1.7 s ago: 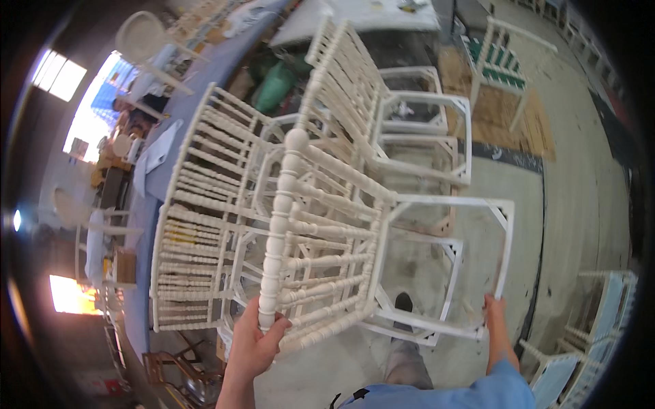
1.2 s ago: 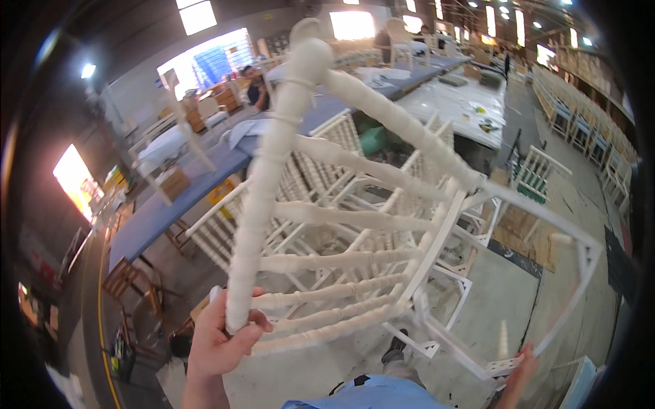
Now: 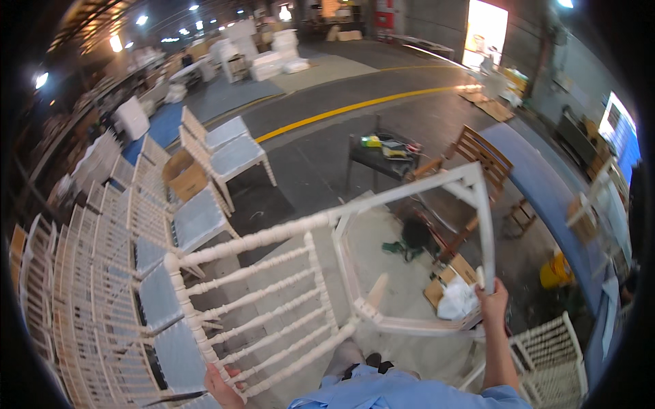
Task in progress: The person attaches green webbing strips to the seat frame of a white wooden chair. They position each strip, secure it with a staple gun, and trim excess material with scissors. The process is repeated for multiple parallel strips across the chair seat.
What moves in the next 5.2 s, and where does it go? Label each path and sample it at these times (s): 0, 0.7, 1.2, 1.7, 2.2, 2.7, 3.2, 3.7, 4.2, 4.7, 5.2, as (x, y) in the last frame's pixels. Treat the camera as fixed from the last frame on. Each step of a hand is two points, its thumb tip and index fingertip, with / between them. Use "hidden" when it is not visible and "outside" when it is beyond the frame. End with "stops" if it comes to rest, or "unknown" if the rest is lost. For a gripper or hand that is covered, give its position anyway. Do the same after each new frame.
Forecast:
white wooden chair frame: (338, 281) (313, 261) (327, 280) (327, 262) (327, 274) (344, 289) (357, 274) (343, 287) (348, 283) (393, 247) (393, 247)
green webbing: (401, 248) (401, 248) (401, 248) (401, 248) (401, 248) (401, 248) (401, 248) (409, 256) (421, 244) (431, 228) (433, 230)
left hand: (204, 365)/(222, 367) (253, 283)/(261, 297) (288, 289)/(286, 305) (296, 293)/(294, 304) (392, 246)/(380, 264) (409, 257)/(397, 261) (403, 257)/(394, 259) (402, 256)/(394, 259) (401, 253)/(395, 259) (415, 223)/(408, 227) (477, 150)/(483, 143)
right hand: (477, 286)/(483, 281) (379, 255)/(385, 257) (404, 256)/(405, 257) (404, 211)/(404, 209) (420, 200)/(422, 200) (390, 231)/(388, 234) (398, 238)/(397, 241) (418, 249)/(417, 252) (426, 237)/(422, 234) (431, 220)/(429, 220) (438, 220)/(435, 221)

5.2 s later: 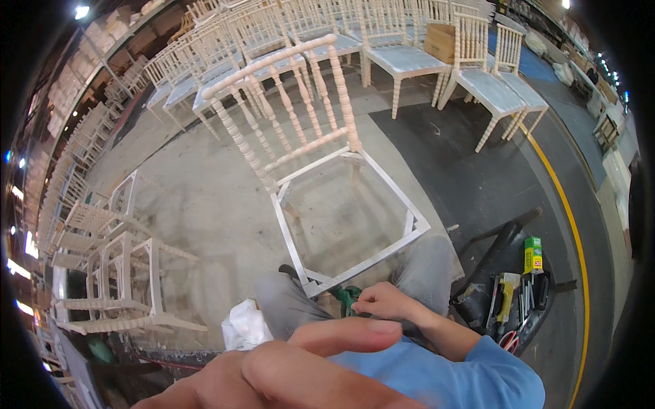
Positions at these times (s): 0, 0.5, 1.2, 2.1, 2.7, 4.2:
white wooden chair frame: (317, 169) (317, 169) (317, 169) (317, 169) (317, 169) (299, 171)
green webbing: (346, 299) (361, 303) (343, 253) (355, 254) (352, 260) (323, 245)
right hand: (353, 307)/(360, 308) (366, 295)/(368, 294) (364, 265)/(357, 256) (356, 234)/(350, 230) (352, 243)/(350, 228) (298, 203)/(299, 201)

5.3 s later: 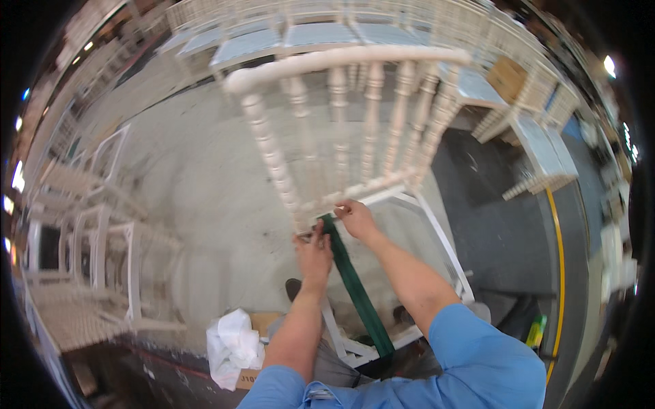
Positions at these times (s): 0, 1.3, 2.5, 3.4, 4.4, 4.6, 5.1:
green webbing: (353, 281) (357, 293) (358, 290) (357, 289) (354, 292) (354, 292) (359, 298)
yellow pneumatic staple gun: hidden (529, 309) (338, 244) (336, 246) (550, 362) (535, 384) (506, 367)
left hand: (325, 236)/(318, 219) (326, 240)/(322, 224) (328, 243)/(322, 222) (326, 241)/(323, 228) (317, 231)/(308, 226) (331, 251)/(321, 240) (369, 316)/(378, 320)
right hand: (333, 209)/(335, 206) (521, 306)/(526, 293) (330, 224)/(337, 231) (329, 230)/(334, 232) (542, 339)/(544, 335) (531, 363)/(532, 362) (510, 357)/(510, 359)

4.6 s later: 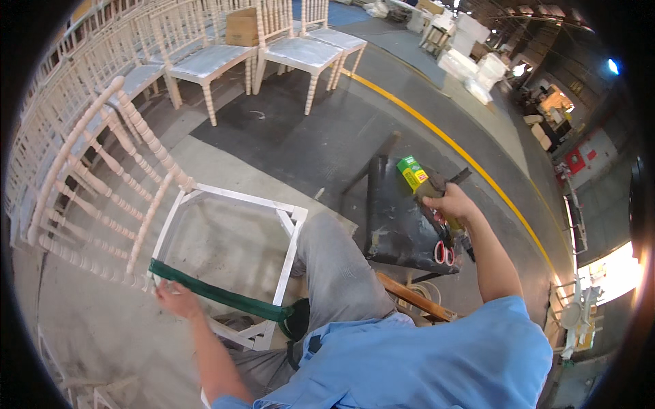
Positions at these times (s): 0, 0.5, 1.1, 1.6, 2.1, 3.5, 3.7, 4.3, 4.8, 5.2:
green webbing: (217, 292) (215, 293) (217, 293) (202, 275) (215, 278) (189, 269) (202, 277) (216, 302) (211, 293) (210, 282)
yellow pneumatic staple gun: (440, 210) (415, 222) (412, 219) stops
left hand: (174, 279)/(163, 279) (239, 299)/(251, 294) (269, 303)/(280, 294) (252, 282)/(267, 277) (288, 297)/(295, 298) (260, 293)/(242, 275) (221, 303)/(213, 296) (232, 300)/(242, 303) (242, 288)/(252, 297) (238, 294)/(245, 296)
right hand: (422, 199)/(425, 196) (414, 211)/(419, 211) (340, 185)/(334, 173) (266, 251)/(270, 254) (269, 301)/(275, 296) (234, 280)/(227, 293) (235, 283)/(230, 294) (261, 294)/(264, 302) (224, 279)/(226, 287) (261, 293)/(268, 296)

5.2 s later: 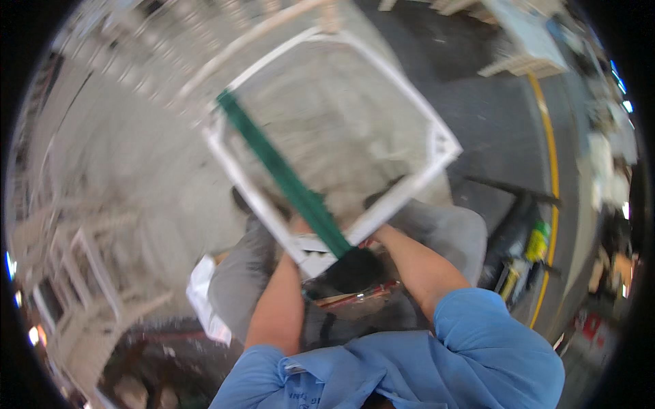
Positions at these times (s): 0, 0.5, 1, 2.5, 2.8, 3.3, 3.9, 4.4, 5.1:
green webbing: (287, 179) (279, 175) (294, 160) (306, 154) (299, 164) (287, 165) (302, 203) (308, 200) (304, 198)
yellow pneumatic staple gun: (512, 279) (509, 277) (535, 282) (381, 280) (441, 290) (449, 299) (396, 282) (379, 270) (420, 286)
left hand: (311, 211)/(315, 216) (318, 199)/(322, 201) (329, 218)/(328, 207) (338, 208)/(340, 191) (326, 234)/(324, 219) (351, 235)/(330, 220) (316, 221)/(330, 224) (317, 213)/(332, 216) (323, 223)/(334, 223)
right hand: (338, 230)/(340, 232) (505, 278)/(510, 276) (525, 278)/(534, 259) (359, 273)/(370, 260) (422, 276)/(425, 270) (428, 284)/(430, 276) (371, 271)/(380, 263) (353, 261)/(365, 254) (404, 272)/(409, 260)

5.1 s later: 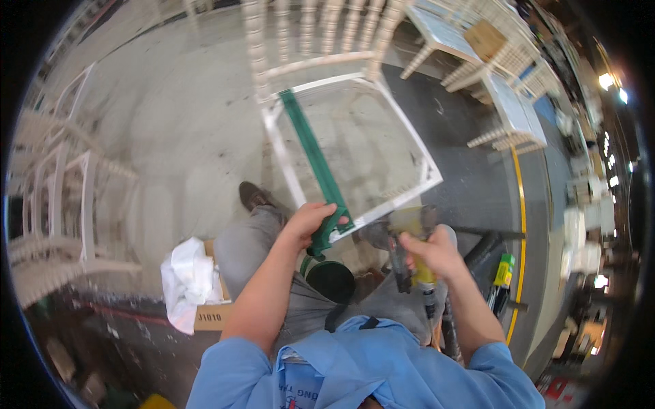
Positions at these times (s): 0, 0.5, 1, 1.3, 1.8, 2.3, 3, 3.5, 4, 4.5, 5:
green webbing: (325, 184) (331, 200) (329, 205) (332, 204) (336, 202) (342, 212) (362, 214) (354, 236) (375, 210) (352, 238) (356, 253)
yellow pneumatic staple gun: (414, 248) (487, 298) (477, 295) stops
red and white handled scissors: hidden (467, 340) (467, 340) (465, 341) (494, 307) (376, 222) (439, 235) (356, 238) (484, 309) (469, 336) (489, 341)
left hand: (336, 206)/(342, 212) (333, 238)/(327, 233) (325, 240)/(322, 237) (327, 239)/(332, 236) (321, 218)/(331, 212) (338, 224)/(346, 220) (357, 213)/(360, 210) (342, 224)/(348, 218) (374, 223)/(371, 209) (349, 255)/(342, 242) (362, 266)/(360, 256)
right hand: (402, 237)/(404, 236) (492, 284)/(486, 284) (473, 326)/(473, 328) (460, 341)/(467, 341) (481, 307)/(493, 294) (383, 231)/(377, 215) (421, 247)/(427, 228) (362, 240)/(358, 225) (475, 302)/(481, 306) (468, 334)/(470, 336) (488, 268)/(490, 264)

